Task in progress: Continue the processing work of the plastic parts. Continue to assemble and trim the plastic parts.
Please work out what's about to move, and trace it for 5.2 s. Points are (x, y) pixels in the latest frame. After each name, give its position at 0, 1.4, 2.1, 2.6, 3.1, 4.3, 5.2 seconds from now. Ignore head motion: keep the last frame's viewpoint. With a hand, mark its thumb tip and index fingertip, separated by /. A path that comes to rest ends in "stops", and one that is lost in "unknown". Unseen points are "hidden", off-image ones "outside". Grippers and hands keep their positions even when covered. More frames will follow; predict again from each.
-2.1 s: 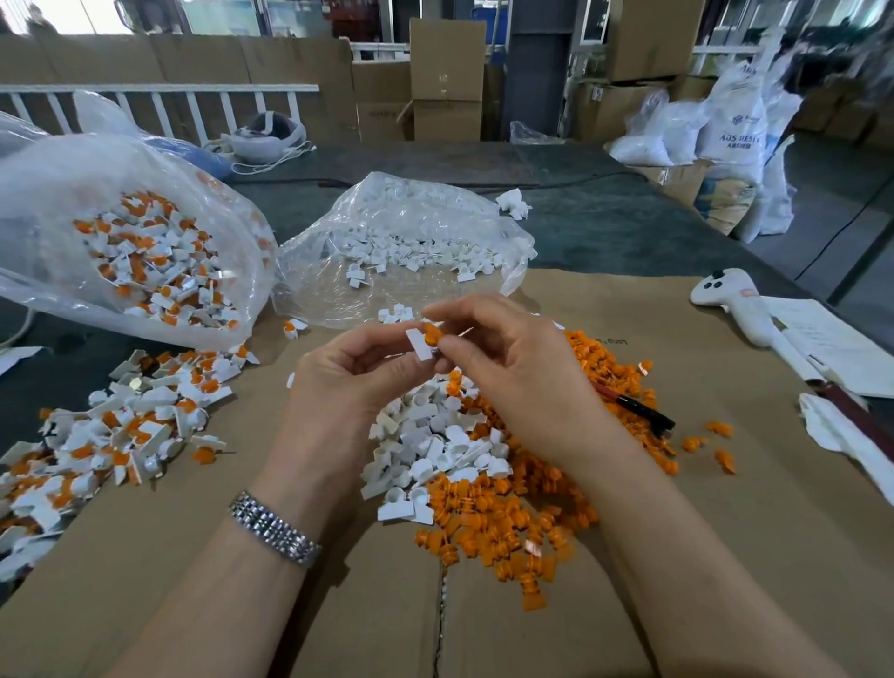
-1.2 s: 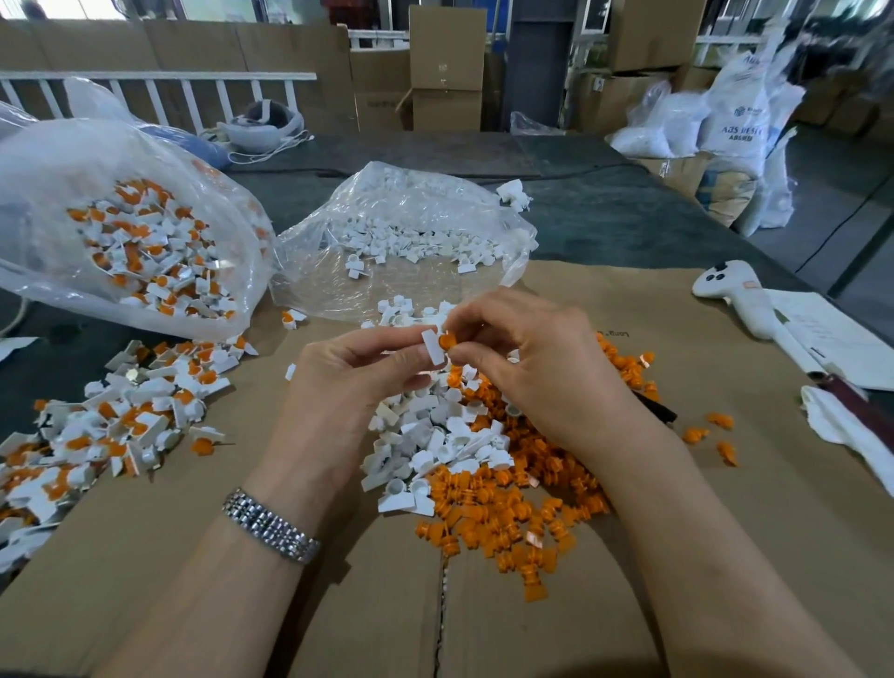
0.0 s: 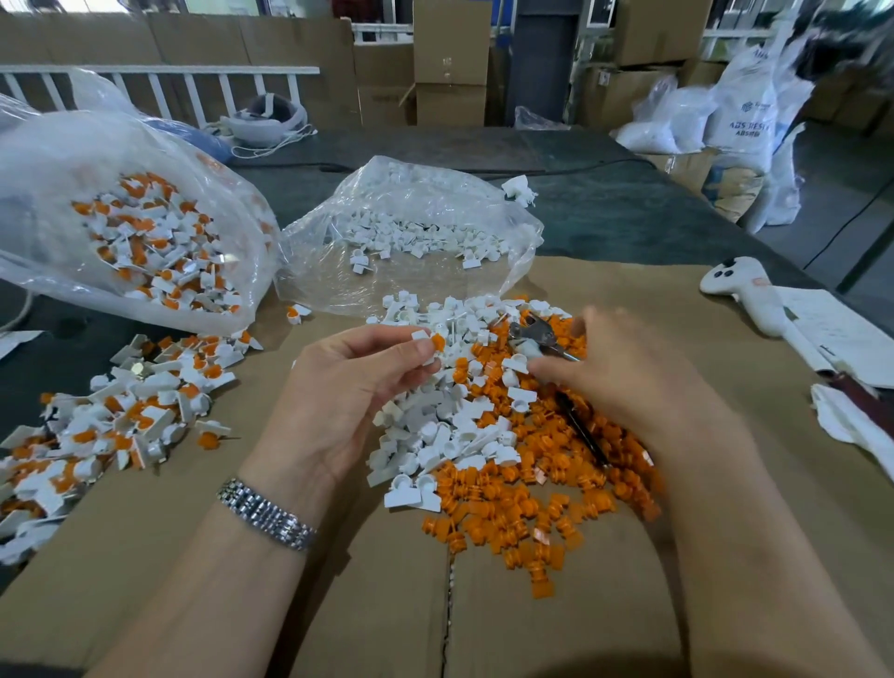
cutting pliers with wrapped handle: (564, 383) (487, 384) (571, 324) (573, 370) (638, 379) stops
white plastic clip: (422, 338) (403, 328) (353, 342) hidden hidden hidden hidden
orange plastic insert: (437, 341) (418, 324) (363, 338) hidden hidden hidden hidden
white plastic clip: hidden hidden hidden hidden (401, 397) (432, 360) (452, 354)
orange plastic insert: hidden hidden hidden hidden hidden (482, 322) (462, 344)
left hand: (434, 349)/(432, 335) (416, 333)/(412, 326) (345, 317)/(354, 316) (379, 390)/(399, 376) (409, 412)/(402, 387) (443, 376)/(445, 346) (456, 360)/(457, 336)
right hand: (523, 362)/(568, 344) (443, 372)/(483, 410) (534, 334)/(564, 334) (525, 351)/(555, 332) (529, 392)/(531, 383) (493, 322)/(480, 315) (462, 348)/(467, 350)

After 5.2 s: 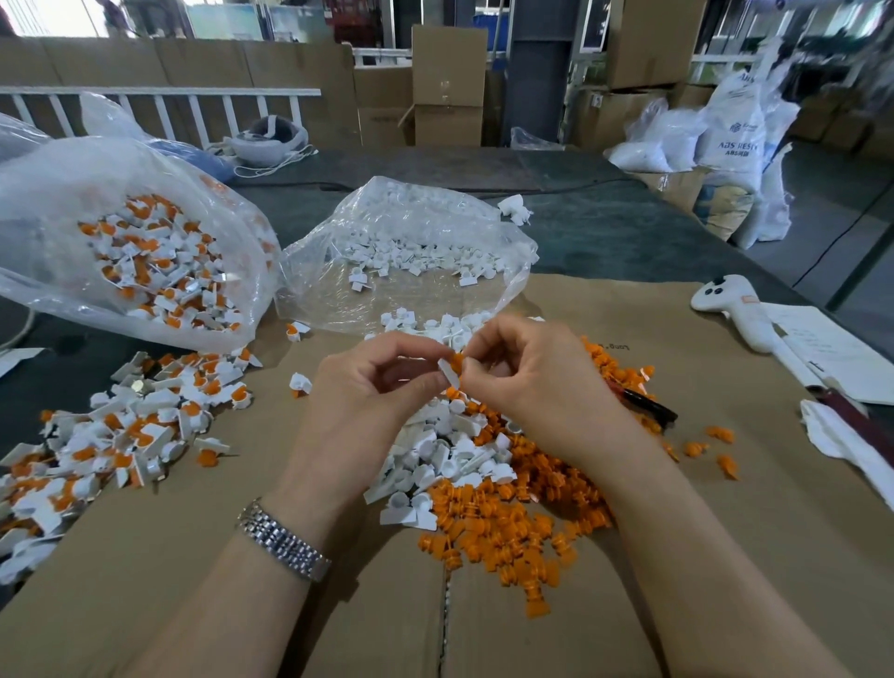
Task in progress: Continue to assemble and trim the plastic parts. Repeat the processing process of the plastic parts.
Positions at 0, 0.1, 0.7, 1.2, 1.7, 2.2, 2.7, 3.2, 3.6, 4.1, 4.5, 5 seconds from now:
cutting pliers with wrapped handle: (631, 400) (631, 400) (631, 400) (631, 400) (559, 376) (551, 354) (478, 399) (474, 401) (536, 354) (578, 367) (603, 382) (657, 413)
white plastic clip: (448, 372) (446, 370) (425, 361) (426, 359) (422, 368) (404, 344) (398, 338) (396, 346) (339, 352) (275, 358) stops
orange plastic insert: (458, 362) (457, 360) (438, 358) (442, 363) (433, 359) (418, 342) (412, 341) (409, 342) (312, 346) hidden hidden hidden
white plastic clip: hidden hidden hidden hidden hidden hidden hidden hidden hidden hidden (394, 368) (424, 367)
left hand: (452, 378)/(453, 355) (449, 376)/(450, 349) (429, 360)/(431, 350) (435, 371)/(430, 368) (432, 368)/(427, 360) (417, 348)/(406, 346) (410, 345)/(399, 348) (406, 348)/(404, 349) (293, 329)/(305, 325) (393, 392)/(406, 381) (394, 365)/(393, 357) (417, 374)/(422, 354)
right hand: (458, 366)/(463, 368) (453, 364)/(466, 369) (446, 370)/(450, 350) (440, 378)/(432, 348) (542, 389)/(578, 388) (525, 343)/(516, 353) (454, 390)/(469, 434) (431, 388)/(457, 430) (502, 326)/(510, 372) (520, 370)/(565, 366) (501, 376)/(512, 360) (488, 381)/(499, 378)

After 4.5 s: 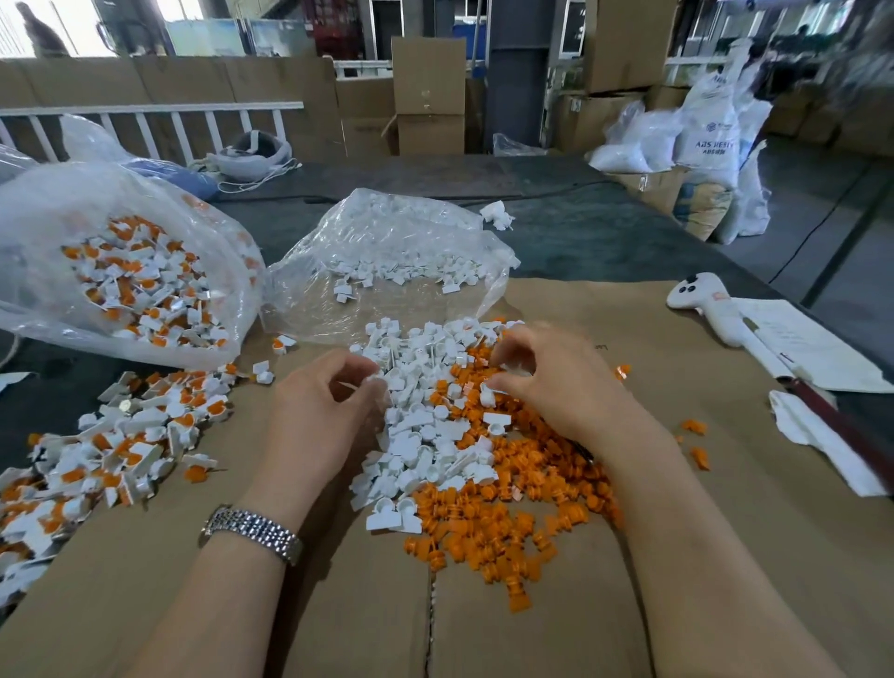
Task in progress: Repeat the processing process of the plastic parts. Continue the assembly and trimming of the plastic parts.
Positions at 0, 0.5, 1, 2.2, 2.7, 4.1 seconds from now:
cutting pliers with wrapped handle: (566, 383) (604, 411) (604, 411) (604, 411) (604, 411) (467, 385)
white plastic clip: (377, 377) (405, 376) (415, 381) (408, 379) (409, 384) (375, 349)
orange plastic insert: hidden hidden (436, 364) (419, 372) (421, 373) (390, 345)
left hand: (377, 374)/(376, 367) (398, 382)/(403, 363) (409, 387)/(423, 368) (406, 372)/(418, 370) (409, 387)/(414, 376) (386, 350)/(382, 346)
right hand: (481, 381)/(492, 365) (468, 386)/(479, 383) (448, 364)/(432, 355) (432, 374)/(415, 343) (425, 381)/(423, 356) (473, 393)/(460, 396)

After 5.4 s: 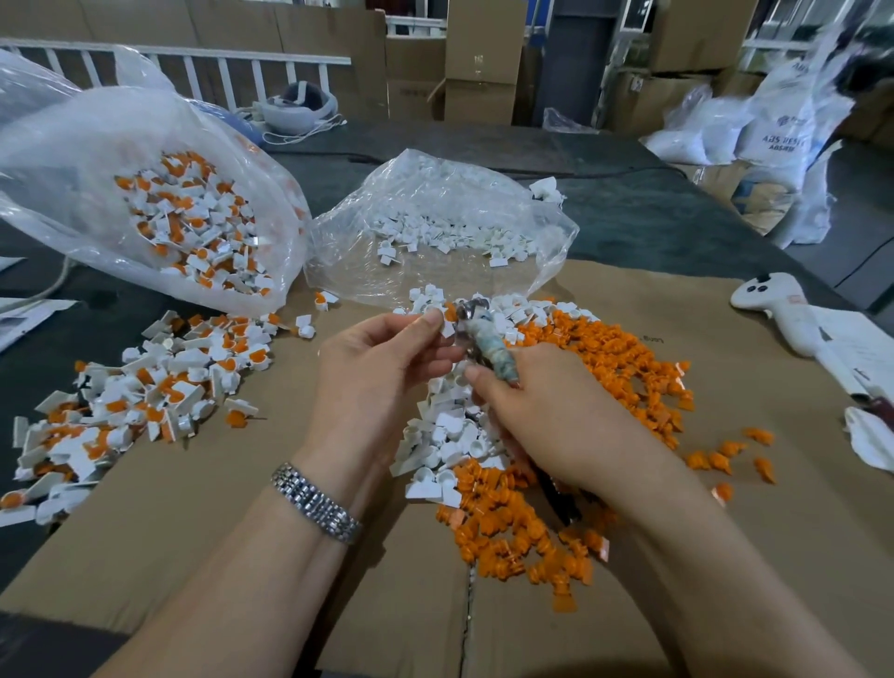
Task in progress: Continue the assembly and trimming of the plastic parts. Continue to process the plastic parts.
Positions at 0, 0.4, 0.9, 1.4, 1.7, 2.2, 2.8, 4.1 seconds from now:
cutting pliers with wrapped handle: (508, 384) (598, 321) (611, 355) (723, 405) stops
white plastic clip: (440, 319) (379, 314) (289, 345) stops
orange plastic insert: (451, 313) (389, 312) hidden hidden hidden hidden hidden hidden
white plastic clip: hidden hidden hidden hidden (430, 348) (464, 344) (477, 341) (471, 327)
left hand: (439, 316)/(441, 330) (375, 301)/(371, 307) (406, 364)/(426, 342) (418, 342)/(416, 340) (435, 346)/(435, 328) (456, 348)/(464, 331) (475, 355)/(477, 336) (474, 346)/(473, 329)
right hand: (461, 363)/(480, 404) (553, 300)/(562, 348) (548, 355)/(594, 355) (542, 359)/(555, 349) (512, 389)/(509, 382) (534, 336)/(522, 326) (499, 331)/(495, 329) (488, 335)/(485, 309)

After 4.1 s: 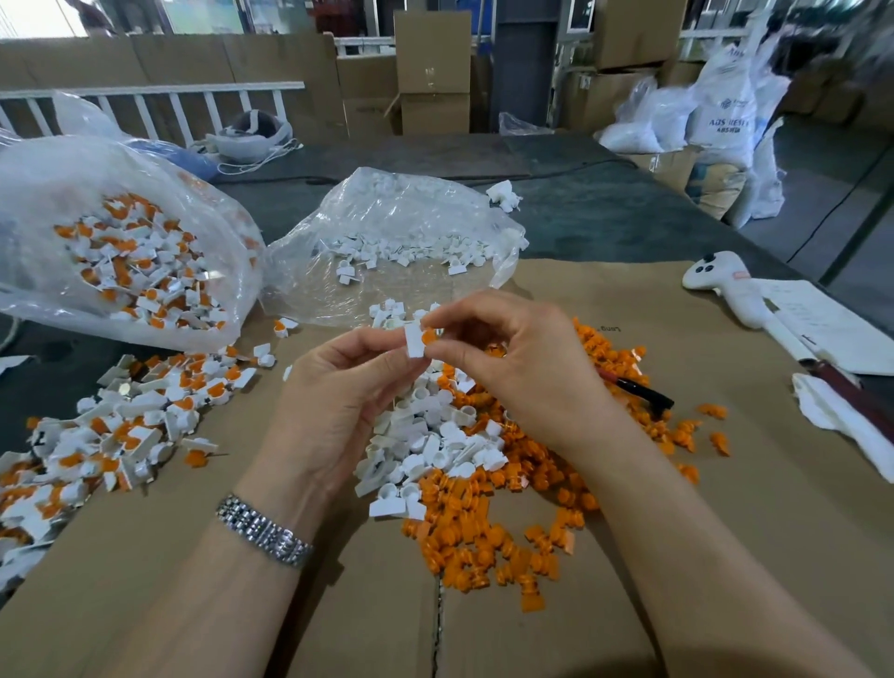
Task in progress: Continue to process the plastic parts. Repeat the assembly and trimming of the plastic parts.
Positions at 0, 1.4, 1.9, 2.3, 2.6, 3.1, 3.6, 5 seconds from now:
cutting pliers with wrapped handle: (623, 384) (517, 338) (469, 377) (434, 374) (453, 385) (445, 383) (497, 344) (650, 384)
white plastic clip: (415, 340) (393, 329) (388, 328) (362, 314) (374, 322) (382, 334) (345, 323) (276, 360)
orange plastic insert: (429, 335) (403, 325) (399, 325) (374, 314) (386, 320) (392, 331) (355, 323) hidden
left hand: (420, 357)/(418, 340) (402, 332)/(409, 339) (401, 328)/(401, 336) (377, 323)/(380, 331) (388, 328)/(391, 335) (398, 340)/(399, 349) (345, 323)/(351, 347) (414, 371)/(413, 348)
right hand: (432, 345)/(428, 320) (489, 338)/(507, 376) (438, 372)/(465, 405) (403, 373)/(442, 408) (427, 369)/(444, 407) (414, 374)/(451, 411) (471, 312)/(486, 374) (477, 389)/(513, 388)

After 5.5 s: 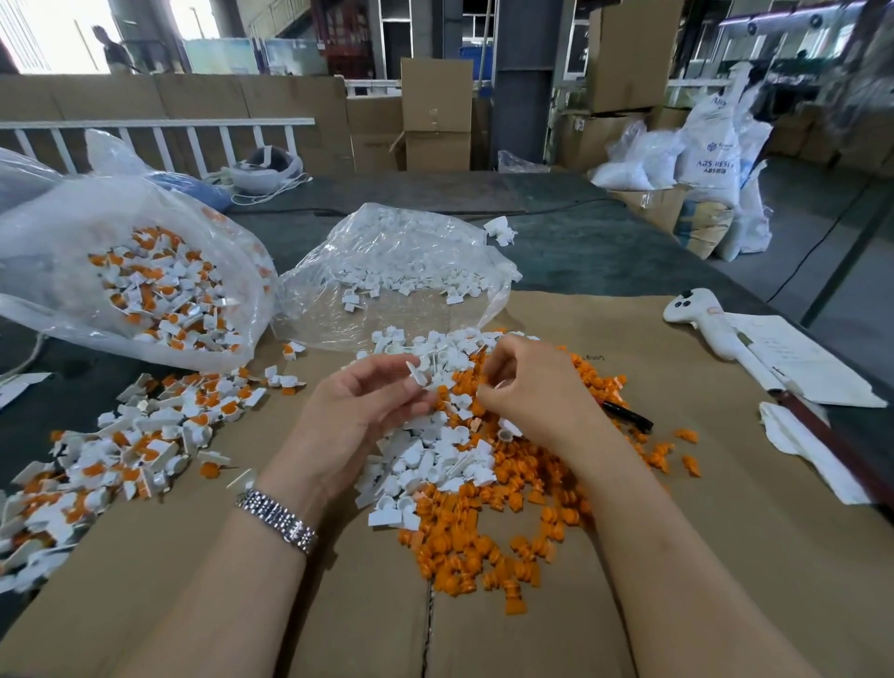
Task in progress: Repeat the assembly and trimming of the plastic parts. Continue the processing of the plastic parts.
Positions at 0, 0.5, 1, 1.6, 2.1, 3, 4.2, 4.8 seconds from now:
cutting pliers with wrapped handle: (615, 411) (615, 411) (615, 411) (615, 411) (615, 411) (540, 370) (456, 410) (479, 393)
white plastic clip: (418, 375) (426, 377) (431, 384) (420, 376) (419, 376) (407, 376) (397, 365) (320, 350)
orange plastic insert: hidden (449, 359) (442, 364) (433, 370) (430, 377) (416, 369) (407, 362) (331, 350)
left hand: (414, 389)/(419, 365) (424, 392)/(429, 372) (436, 391)/(435, 377) (422, 384)/(422, 365) (428, 381)/(423, 374) (415, 372)/(410, 371) (403, 370)/(401, 373) (322, 351)/(320, 359)
right hand: (484, 388)/(485, 380) (455, 363)/(460, 352) (439, 380)/(439, 378) (442, 380)/(433, 361) (431, 388)/(427, 367) (526, 383)/(548, 389) (417, 399)/(459, 432) (439, 370)/(474, 416)

